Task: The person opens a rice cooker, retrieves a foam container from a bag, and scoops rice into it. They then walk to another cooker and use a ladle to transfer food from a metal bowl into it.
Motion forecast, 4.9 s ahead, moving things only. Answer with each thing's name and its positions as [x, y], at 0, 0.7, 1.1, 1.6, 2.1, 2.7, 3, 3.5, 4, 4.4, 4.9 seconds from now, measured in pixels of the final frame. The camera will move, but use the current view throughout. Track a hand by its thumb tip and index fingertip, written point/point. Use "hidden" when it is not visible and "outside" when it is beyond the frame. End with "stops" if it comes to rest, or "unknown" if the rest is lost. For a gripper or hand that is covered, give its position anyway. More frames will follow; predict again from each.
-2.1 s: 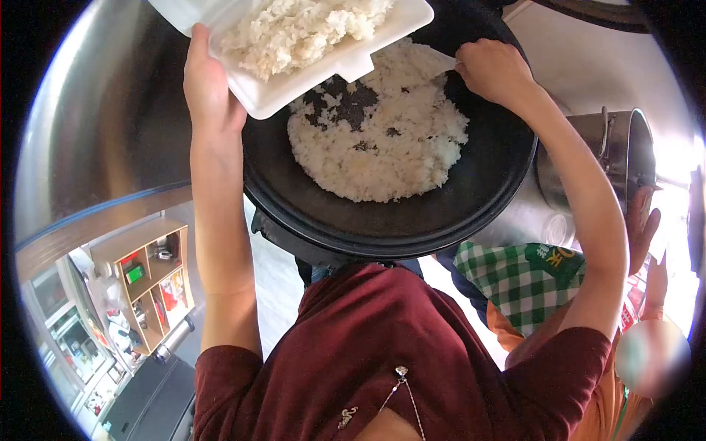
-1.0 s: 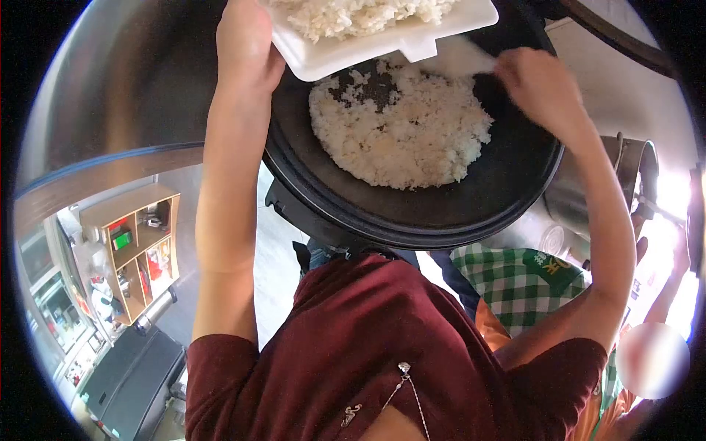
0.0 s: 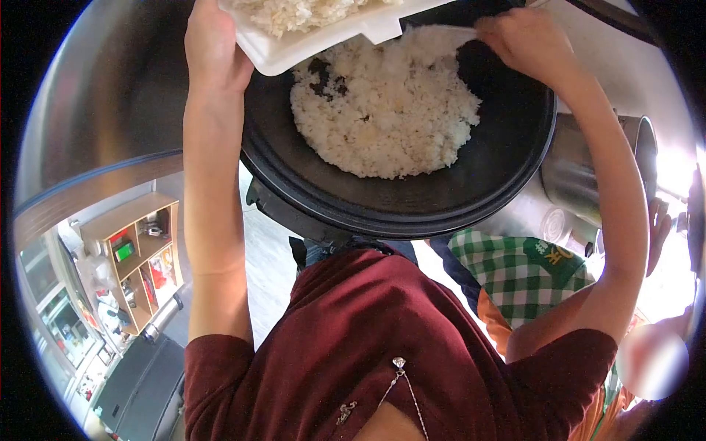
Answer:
white foam clamshell container: [314, 18] [308, 23] [309, 26] [314, 29] [318, 32] [327, 32] [327, 17] outside outside outside outside
white plastic rice paddle: [439, 40] [464, 80] [456, 83] [421, 119] [400, 151] [336, 119] [353, 140] outside outside hidden outside
right hand: [490, 36]/[492, 33] [510, 67]/[516, 66] [502, 77]/[506, 73] [463, 108]/[469, 102] [443, 140]/[439, 133] [376, 112]/[387, 108] [400, 142]/[400, 131] [625, 61]/[629, 42] [607, 54]/[613, 37] unknown

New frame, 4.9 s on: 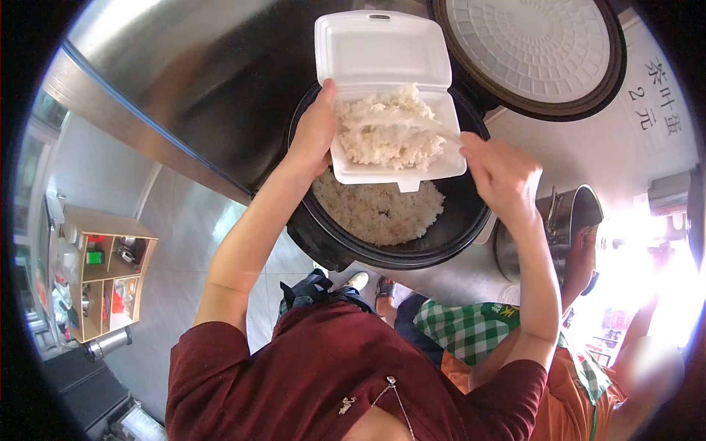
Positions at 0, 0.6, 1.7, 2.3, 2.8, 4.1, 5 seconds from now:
white foam clamshell container: [387, 98] [388, 100] [392, 103] [375, 114] [378, 129] [434, 77] [431, 126]
white plastic rice paddle: [410, 122] [483, 99] [456, 126] [474, 150] [444, 179] [494, 82] [457, 123]
right hand: [472, 150]/[473, 139] [530, 139]/[530, 126] [514, 154]/[517, 141] [510, 159]/[513, 153] [467, 171]/[468, 171] [518, 112]/[522, 105] [474, 128]/[469, 127]

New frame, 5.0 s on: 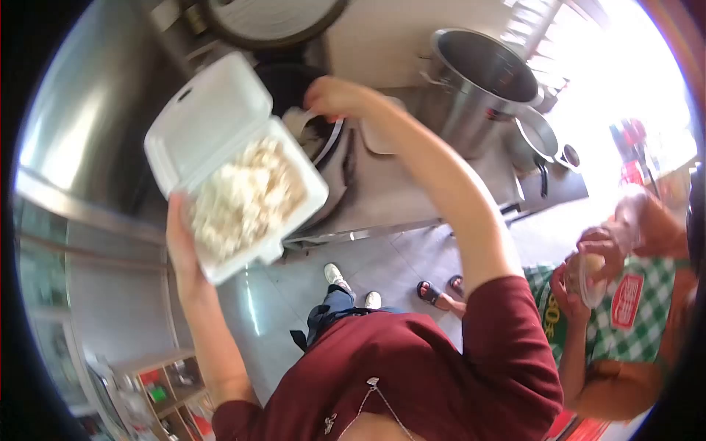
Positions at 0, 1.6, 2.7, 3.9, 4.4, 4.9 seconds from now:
left hand: [179, 191]/[210, 178] [357, 392]/[353, 395] outside outside [100, 423]/[100, 422] unknown
right hand: [317, 108]/[316, 110] [378, 282]/[378, 282] outside outside [112, 422]/[113, 422] [98, 389]/[98, 390]

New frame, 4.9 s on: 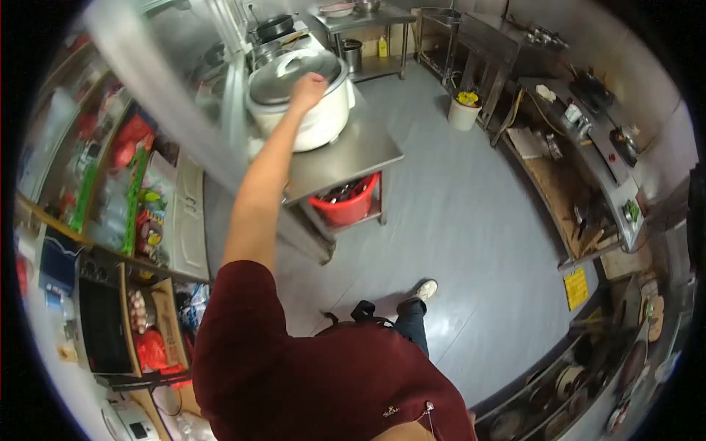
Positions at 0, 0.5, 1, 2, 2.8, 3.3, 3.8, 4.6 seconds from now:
round metal cooker lid: [290, 74] [298, 81] [271, 50] [336, 56] [320, 53] [314, 59] [302, 77] [302, 77]
left hand: [326, 83]/[320, 79] [290, 69]/[280, 59] [285, 10]/[278, 12] [342, 69]/[343, 73] [354, 84]/[356, 88] [359, 80]/[361, 84] [369, 84]/[370, 88] [384, 91]/[385, 96]
right hand: [471, 390]/[468, 393] [501, 132]/[499, 136] [461, 90]/[461, 95] [362, 45]/[361, 49] [343, 49]/[343, 52] [339, 56]/[337, 59] [331, 64]/[335, 68] [331, 70]/[334, 75]

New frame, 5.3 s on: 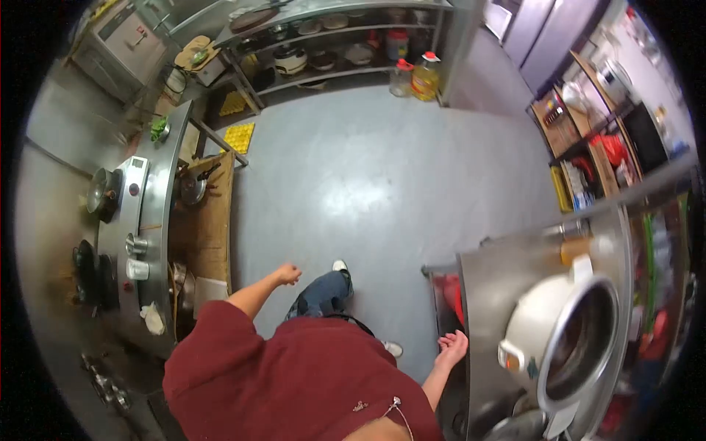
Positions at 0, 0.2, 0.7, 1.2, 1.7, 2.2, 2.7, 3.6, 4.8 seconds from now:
metal bowl of braised meat and beans: [323, 61] [323, 61] [323, 61] [323, 61] [323, 61] [335, 64] [344, 37] [342, 24] [395, 15]
left hand: [301, 271]/[298, 276] [292, 222]/[293, 229] [339, 100]/[339, 106] [319, 69]/[319, 74] [323, 70]/[324, 70] [320, 72]/[322, 73] [335, 49]/[338, 51] [343, 27]/[350, 35] [373, 9]/[382, 13]
right hand: [460, 333]/[458, 331] [413, 258]/[412, 258] [416, 166]/[414, 169] [412, 122]/[411, 125] [351, 104]/[349, 109] [343, 107]/[341, 112] [335, 52]/[347, 62] [327, 42]/[338, 46] [506, 164]/[513, 171]

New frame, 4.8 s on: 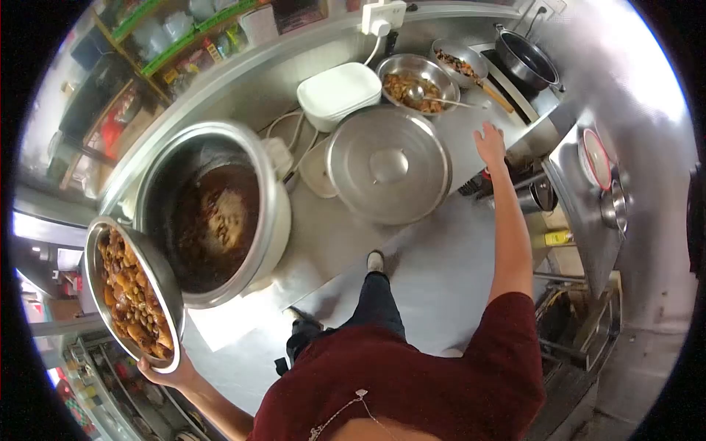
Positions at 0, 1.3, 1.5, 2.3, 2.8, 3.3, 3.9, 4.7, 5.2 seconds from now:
metal bowl of braised meat and beans: [132, 294] [121, 277] [116, 271] [113, 283] [115, 274] [126, 272] [132, 274] [145, 302] [149, 299]
long metal ladle: [439, 100] [416, 65] [194, 90] [118, 273] [112, 283] [132, 285] [147, 236] [224, 204] [147, 175]
left hand: [140, 359]/[135, 328] [120, 340]/[118, 312] [120, 327]/[120, 302] [135, 318]/[136, 295] [137, 306]/[134, 288] [136, 310]/[138, 291] [142, 309]/[147, 292] [141, 355]/[140, 338] [144, 353]/[146, 334]
right hand: [477, 132]/[484, 126] [452, 109]/[444, 89] [288, 139]/[267, 102] [146, 290]/[129, 286] [128, 317]/[109, 307] [158, 308]/[138, 301] [133, 187]/[137, 206] [239, 191]/[230, 193] [162, 160]/[158, 154]

